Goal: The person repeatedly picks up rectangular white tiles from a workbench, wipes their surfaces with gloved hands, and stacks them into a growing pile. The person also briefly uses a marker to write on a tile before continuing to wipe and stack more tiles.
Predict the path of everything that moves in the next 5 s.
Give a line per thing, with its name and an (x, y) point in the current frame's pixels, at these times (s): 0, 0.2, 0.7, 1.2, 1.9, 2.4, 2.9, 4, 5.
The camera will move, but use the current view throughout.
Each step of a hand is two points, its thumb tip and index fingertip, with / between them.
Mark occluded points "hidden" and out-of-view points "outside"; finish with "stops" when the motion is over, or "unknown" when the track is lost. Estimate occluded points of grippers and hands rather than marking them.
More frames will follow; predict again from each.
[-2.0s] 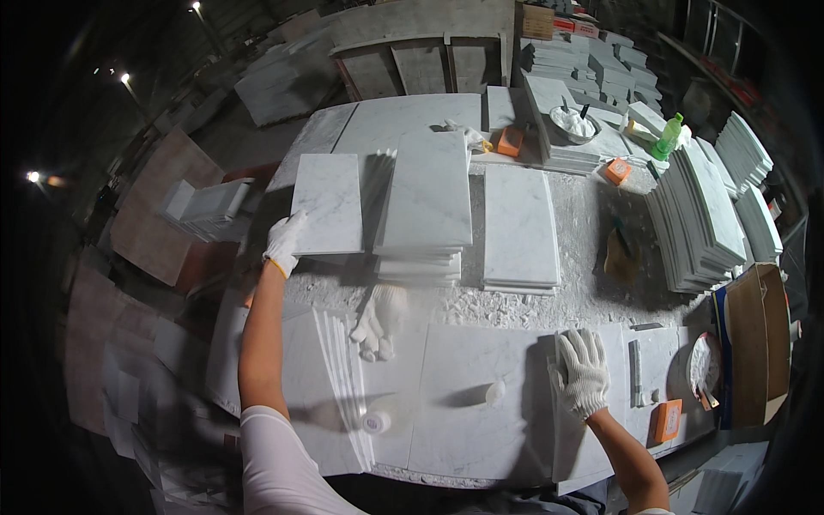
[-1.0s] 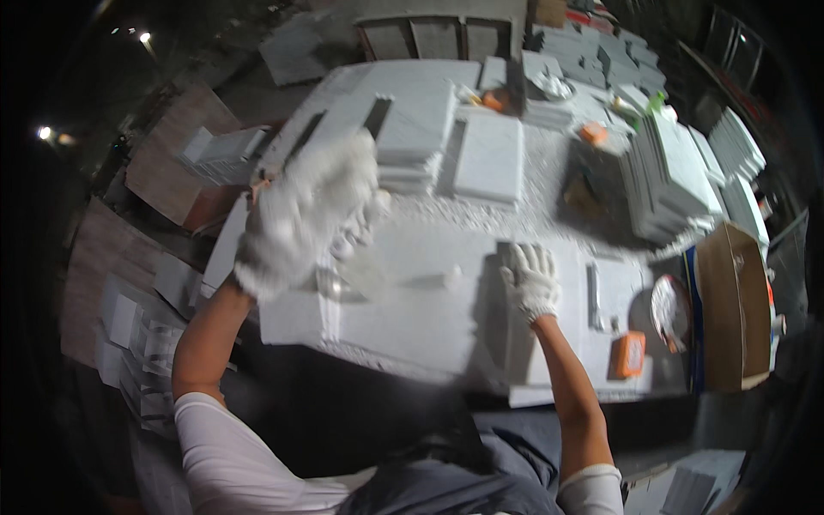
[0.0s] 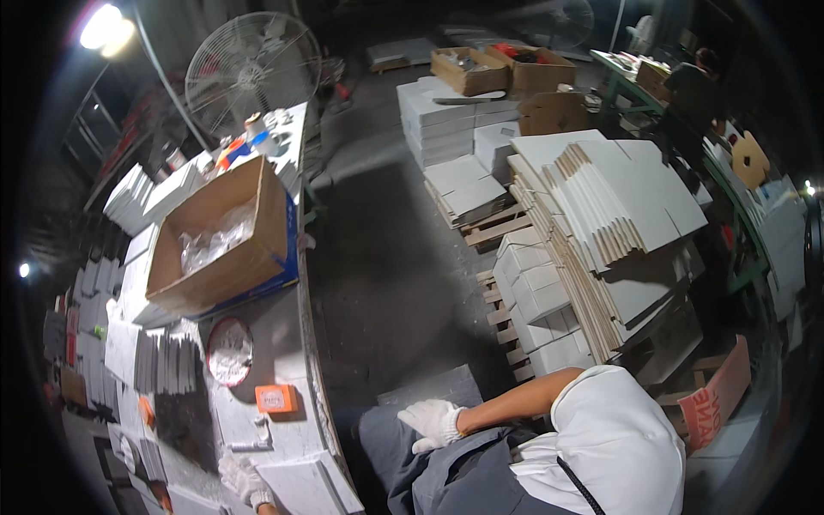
left hand: (247, 461)/(227, 456) (231, 448)/(213, 448) (239, 447)/(222, 444) (344, 481)/(321, 473) (235, 471)/(218, 478) (345, 469)/(295, 456) (276, 460)/(248, 454) (381, 477)/(366, 472) (269, 481)/(246, 476)
right hand: (416, 448)/(405, 417) (415, 447)/(402, 412) (413, 445)/(402, 410) (424, 435)/(410, 401) (434, 422)/(413, 394) (435, 421)/(414, 392) (433, 418)/(413, 391) (434, 420)/(414, 392) (418, 438)/(406, 407)

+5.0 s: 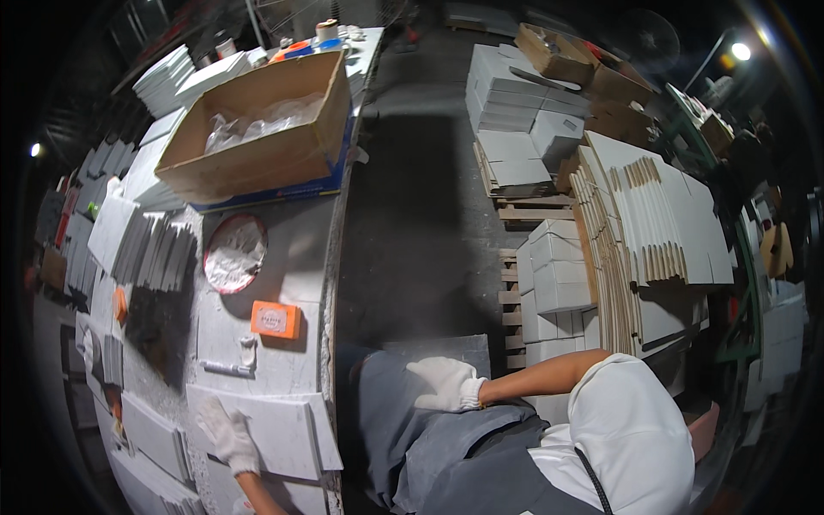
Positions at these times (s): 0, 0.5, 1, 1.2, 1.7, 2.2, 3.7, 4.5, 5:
white marble tile: (257, 431) (257, 431) (257, 431) (254, 430) (255, 430) (253, 430) (275, 445) (278, 449) (276, 442)
left hand: (236, 412)/(211, 401) (375, 461)/(360, 447) (308, 492)/(310, 490) (315, 486)/(309, 475) (313, 482)/(306, 471) (309, 476)/(307, 468) (335, 491)/(339, 486) (335, 492)/(337, 483) (345, 489)/(356, 487)
right hand: (418, 401)/(412, 364) (409, 398)/(398, 367) (331, 421)/(308, 392) (332, 424)/(307, 395) (322, 421)/(304, 384) (317, 430)/(298, 398) (359, 454)/(340, 429) (364, 441)/(355, 430) (382, 401)/(383, 398)

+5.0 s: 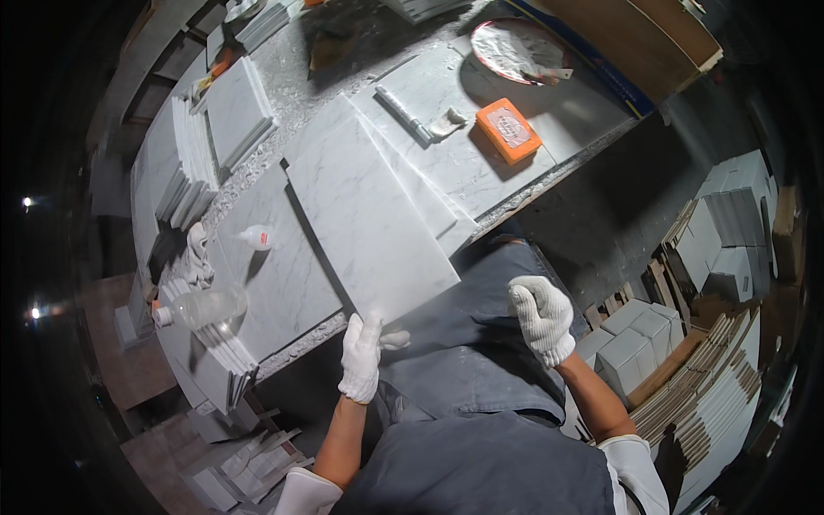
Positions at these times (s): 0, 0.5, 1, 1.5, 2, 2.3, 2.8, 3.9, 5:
white marble tile: (369, 216) (356, 213) (366, 216) (366, 201) (362, 216) (362, 213) (357, 211) (287, 66) (204, 83)
left hand: (372, 313)/(380, 320) (379, 314)/(391, 310) (393, 320)/(399, 323) (392, 316)/(398, 310) (375, 322)/(376, 326) (296, 310)/(306, 302) (278, 257)/(259, 249) (281, 261)/(264, 253) (288, 260)/(274, 250)
right hand: (513, 290)/(514, 288) (385, 282)/(367, 255) (297, 194)/(292, 163) (378, 275)/(370, 242) (476, 273)/(476, 251) (456, 259)/(457, 252) (429, 248)/(437, 258) (316, 56)/(329, 64) (238, 58)/(242, 69)

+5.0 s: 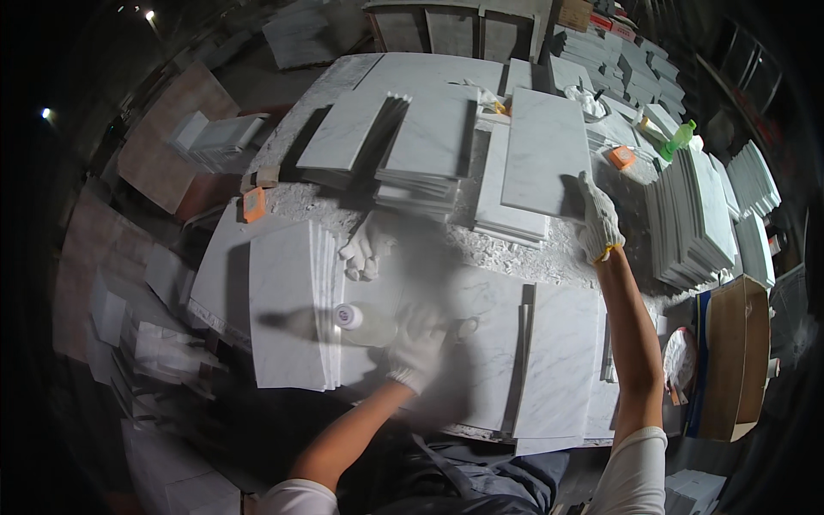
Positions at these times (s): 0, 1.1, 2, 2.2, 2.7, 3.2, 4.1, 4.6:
white marble tile: (546, 152) (353, 133) (342, 125) stops
left hand: (443, 336)/(442, 320) (471, 344)/(467, 318) (472, 330)/(465, 319) (471, 334)/(471, 316) (458, 337)/(455, 314) (444, 331)/(441, 313) (568, 317)/(574, 279) (585, 380)/(595, 339)
right hand: (583, 175)/(569, 179) (374, 140)/(379, 140) (434, 151)/(430, 142) (572, 274)/(567, 255) (578, 416)/(595, 397) (572, 413)/(583, 397) (583, 480)/(588, 468) (588, 456)/(591, 443)

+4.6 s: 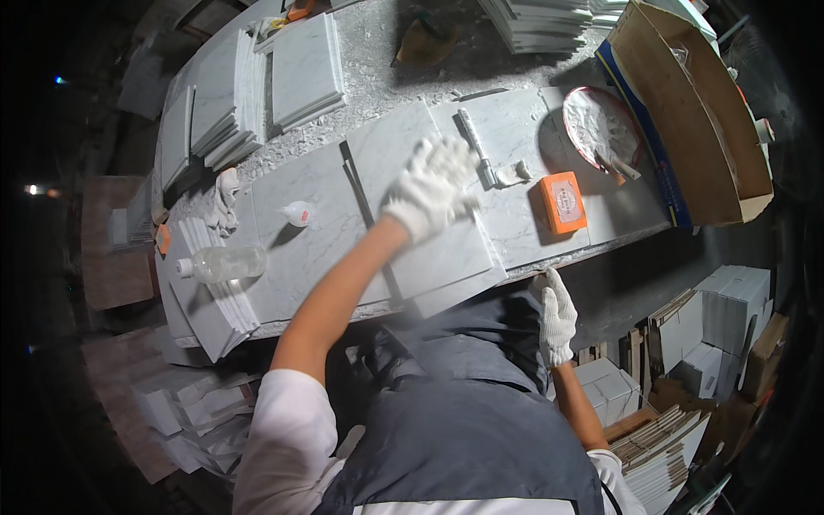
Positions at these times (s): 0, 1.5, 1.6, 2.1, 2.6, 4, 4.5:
left hand: (480, 201)/(470, 152) (395, 315)/(385, 317) (400, 315)/(388, 319) (409, 356)/(391, 359) (409, 360)/(390, 362) (469, 268)/(465, 210) (433, 305)/(432, 282)
right hand: (544, 289)/(544, 271) (488, 317)/(492, 307) (489, 314)/(493, 308) (491, 338)/(495, 331) (489, 329)/(493, 307) (556, 307)/(565, 292) (527, 225)/(541, 197)

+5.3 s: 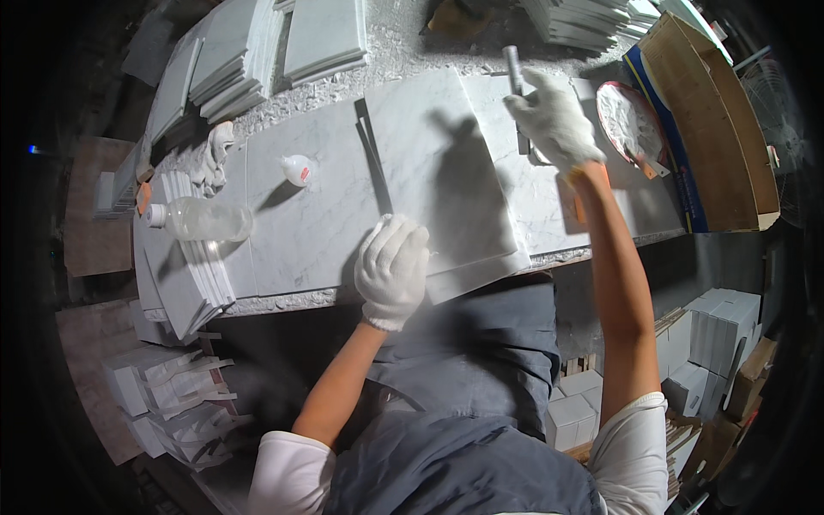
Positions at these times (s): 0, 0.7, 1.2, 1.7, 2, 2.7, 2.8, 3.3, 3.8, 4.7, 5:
white paint marker: (518, 98) (555, 310) (575, 329) (595, 287) (570, 274) (557, 271) (557, 271) (574, 284) (560, 284) stops
gray marker cap: (524, 142) (510, 320) (515, 345) (492, 313) (487, 292) (490, 291) (490, 291) (490, 290) (497, 284) stops
left hand: (421, 249)/(422, 228) (509, 331)/(503, 299) (515, 359)/(511, 338) (494, 321)/(485, 302) (484, 292)/(480, 276) (492, 292)/(485, 273) (492, 292)/(485, 273) (491, 292)/(487, 273) (499, 292)/(499, 268) stops
right hand: (510, 105)/(528, 82) (543, 314)/(539, 294) (530, 331)/(529, 323) (576, 273)/(563, 262) (530, 263)/(536, 245) (510, 262)/(522, 241) (508, 261)/(521, 240) (539, 269)/(547, 252) (521, 274)/(532, 251) stops

